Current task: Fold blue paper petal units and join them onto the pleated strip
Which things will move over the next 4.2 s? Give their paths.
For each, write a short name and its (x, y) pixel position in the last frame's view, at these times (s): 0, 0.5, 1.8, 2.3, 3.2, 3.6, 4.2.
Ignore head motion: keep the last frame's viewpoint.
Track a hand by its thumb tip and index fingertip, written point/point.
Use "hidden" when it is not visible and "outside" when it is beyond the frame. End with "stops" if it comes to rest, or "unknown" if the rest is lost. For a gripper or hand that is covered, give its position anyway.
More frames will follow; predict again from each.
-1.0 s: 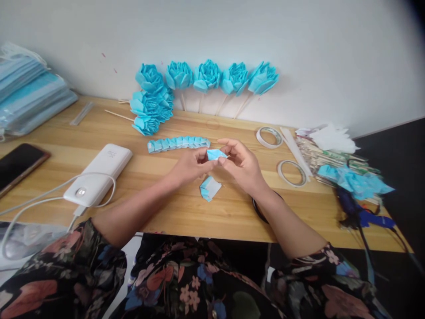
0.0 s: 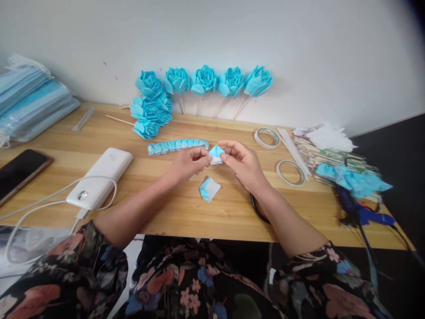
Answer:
right hand: (220, 154)/(217, 145) (222, 153)/(220, 141) (221, 155)/(214, 147) (218, 166)/(208, 149) (220, 163)/(213, 147) (220, 159)/(213, 147) (220, 163)/(213, 147)

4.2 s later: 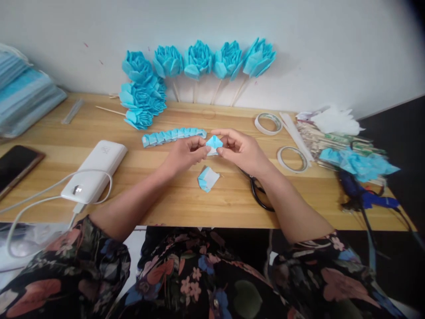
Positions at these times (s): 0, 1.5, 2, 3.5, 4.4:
blue and white folded paper petal: (213, 145) (214, 145) (210, 140) (210, 141) (204, 132)
small white tape backing scrap: hidden hidden hidden (211, 150) (184, 193)
left hand: (214, 149)/(205, 154) (211, 149)/(206, 155) (209, 146)/(203, 152) (210, 147)/(205, 153) (203, 137)/(197, 144)
right hand: (217, 151)/(209, 135) (218, 145)/(213, 133) (218, 148)/(215, 153) (218, 149)/(215, 154) (215, 156)/(209, 160)

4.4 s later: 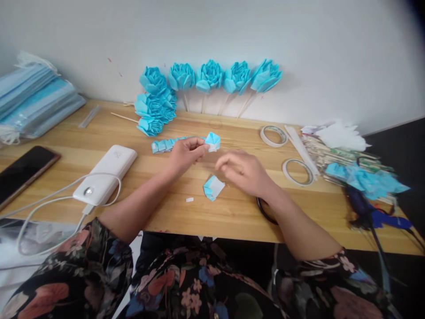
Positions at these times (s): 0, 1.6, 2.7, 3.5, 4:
blue and white folded paper petal: (212, 142) (237, 136) (221, 151) (233, 142) (215, 161)
pleated strip of blue petals: (175, 143) hidden (193, 159) stops
right hand: (222, 165)/(216, 169) (245, 137)/(244, 141) (226, 150)/(227, 153) (237, 143)/(237, 146) (221, 159)/(220, 159)

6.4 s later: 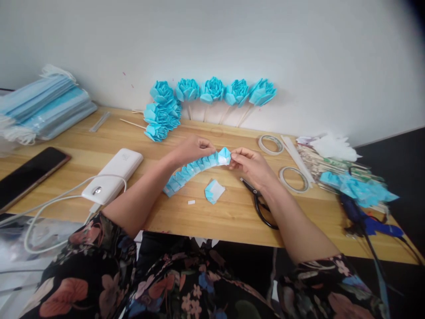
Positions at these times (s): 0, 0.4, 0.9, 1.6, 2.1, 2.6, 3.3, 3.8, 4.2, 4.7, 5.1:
blue and white folded paper petal: (224, 157) (223, 158) (222, 159) (220, 158) (224, 162) (222, 159) (222, 162) (225, 165) (226, 169) (219, 150) (219, 150)
pleated strip of blue petals: (190, 169) (190, 169) (190, 170) (188, 170) (190, 172) (190, 172) (191, 171) (193, 169) (196, 169) (190, 147) (190, 147)
left hand: (217, 152)/(215, 157) (219, 152)/(215, 157) (222, 151)/(213, 159) (219, 155)/(214, 157) (222, 159)/(218, 161) (220, 155)/(216, 158) (221, 157)/(217, 159) (214, 142)/(212, 144) (195, 185)/(200, 188) (191, 168)/(196, 165) (204, 180)/(207, 177)
right hand: (230, 155)/(230, 158) (227, 156)/(228, 159) (227, 157)/(228, 159) (230, 152)/(224, 149) (219, 166)/(216, 148) (218, 172)/(219, 142) (226, 160)/(225, 141) (229, 160)/(225, 148) (233, 156)/(228, 147) (235, 154)/(228, 144) (216, 182)/(215, 183)

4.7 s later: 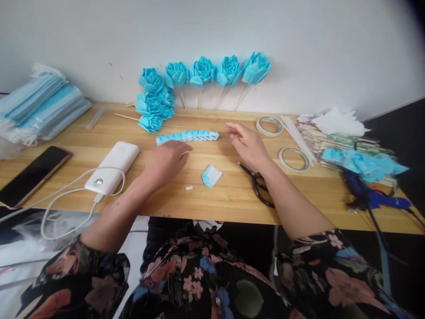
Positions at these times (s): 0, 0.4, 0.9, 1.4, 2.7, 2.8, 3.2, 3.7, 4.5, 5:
blue and white folded paper petal: (211, 176) (210, 177) (215, 155) (213, 143) (214, 144) (214, 145) (218, 143) (207, 137) stops
left hand: (186, 154)/(192, 152) (200, 165)/(203, 163) (221, 153)/(227, 146) (217, 146)/(212, 125) (215, 141)/(209, 148) (213, 137)/(208, 143) (215, 136)/(223, 157) (216, 143)/(211, 154) (213, 145)/(206, 156) (215, 148)/(207, 156)
right hand: (230, 138)/(222, 128) (213, 167)/(213, 168) (223, 143)/(220, 146) (221, 140)/(217, 139) (224, 135)/(221, 137) (221, 141)/(221, 140) (228, 140)/(221, 140) (225, 139)/(222, 139) (221, 144)/(218, 148) (221, 144)/(218, 149)

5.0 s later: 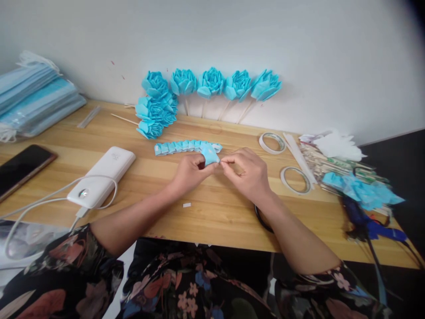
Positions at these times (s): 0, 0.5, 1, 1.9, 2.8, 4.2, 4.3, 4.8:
blue and white folded paper petal: (210, 156) (211, 156) (215, 159) (212, 171) (211, 166) (218, 178) (217, 176) (206, 178)
left hand: (218, 164)/(209, 172) (218, 164)/(211, 173) (194, 148)/(199, 139) (218, 160)/(214, 168) (215, 155)/(211, 164) (223, 170)/(216, 178) (220, 167)/(213, 175) (214, 165)/(198, 175)
right hand: (225, 162)/(222, 167) (225, 161)/(224, 165) (230, 157)/(228, 162) (224, 163)/(222, 167) (232, 154)/(226, 159) (232, 169)/(232, 174) (242, 166)/(240, 172) (236, 193)/(234, 201)

